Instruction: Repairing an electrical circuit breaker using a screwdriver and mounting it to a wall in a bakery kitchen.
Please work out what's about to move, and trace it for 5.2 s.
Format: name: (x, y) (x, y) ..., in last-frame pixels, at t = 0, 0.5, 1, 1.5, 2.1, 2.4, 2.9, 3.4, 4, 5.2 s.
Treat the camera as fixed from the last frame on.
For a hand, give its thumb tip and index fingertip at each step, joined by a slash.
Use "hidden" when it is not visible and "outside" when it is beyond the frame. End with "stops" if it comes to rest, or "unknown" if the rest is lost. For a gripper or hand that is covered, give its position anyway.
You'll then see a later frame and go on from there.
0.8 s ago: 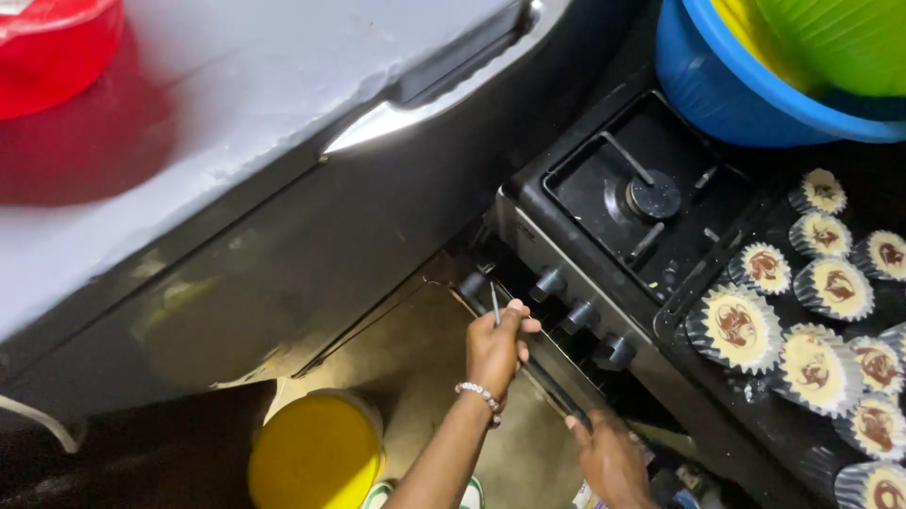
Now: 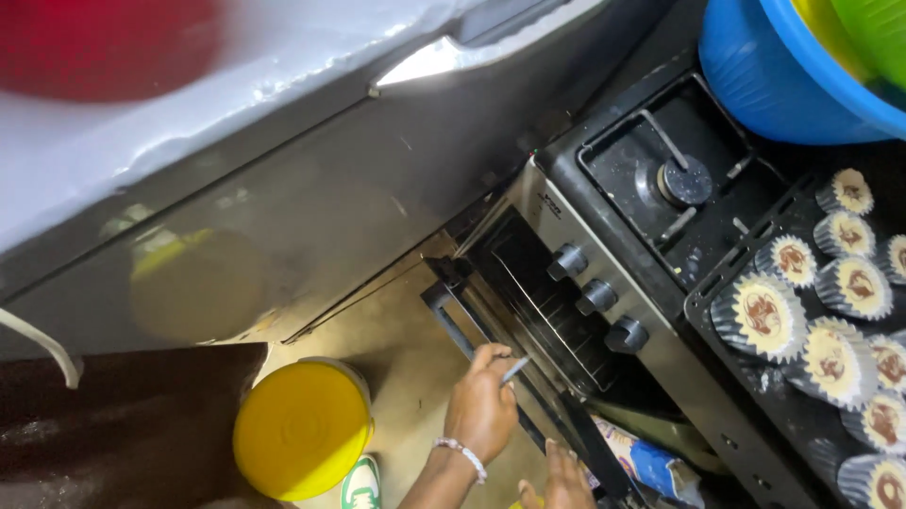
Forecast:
black glass oven door: (521, 379) (484, 378) (464, 386) (457, 393) (457, 399) (457, 398) (454, 393) stops
small thin metal tool: (514, 370) (491, 399) (451, 432) (434, 458) stops
left hand: (500, 386)/(517, 366) (461, 420)/(486, 393) (424, 450)/(434, 436) (406, 481)/(419, 463) (409, 485)/(417, 474) (409, 481)/(416, 475) (412, 495)/(417, 476) (412, 475)/(420, 471) (413, 482)/(415, 479) (416, 470)/(415, 476)
right hand: (519, 483)/(549, 441) (551, 448)/(559, 436) (517, 478)/(534, 491) (609, 340)/(604, 346) (623, 349)/(601, 346) (610, 343)/(597, 350) (534, 258)/(532, 272) (558, 258)/(529, 258) (535, 264)/(516, 267) (549, 324)/(544, 322)

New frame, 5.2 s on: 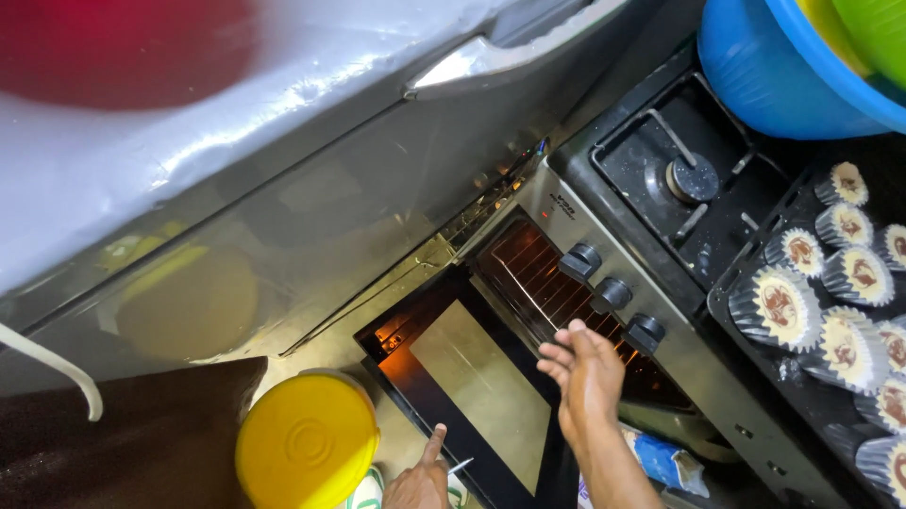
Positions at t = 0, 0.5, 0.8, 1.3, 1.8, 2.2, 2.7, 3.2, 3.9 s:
black glass oven door: (478, 393) (477, 392) (476, 393) (476, 392) (477, 394) (477, 389) (479, 390) (480, 391) (520, 352)
small thin metal tool: (460, 465) (459, 465) (458, 466) (459, 466) (464, 465) (464, 468) (466, 469) (464, 470) (529, 435)
left hand: (442, 479)/(441, 484) (440, 486)/(439, 491) (438, 483)/(439, 482) (445, 490)/(439, 491) (441, 481)/(448, 470) (443, 483)/(443, 488) (446, 487)/(446, 488) (445, 487)/(442, 494) (509, 451)/(519, 441)
right hand: (576, 326)/(569, 324) (600, 292)/(579, 303) (604, 296)/(575, 300) (584, 267)/(553, 271) (592, 276)/(560, 255) (572, 250)/(555, 269) (596, 264)/(561, 259) (594, 292)/(559, 290) (578, 412)/(568, 402)

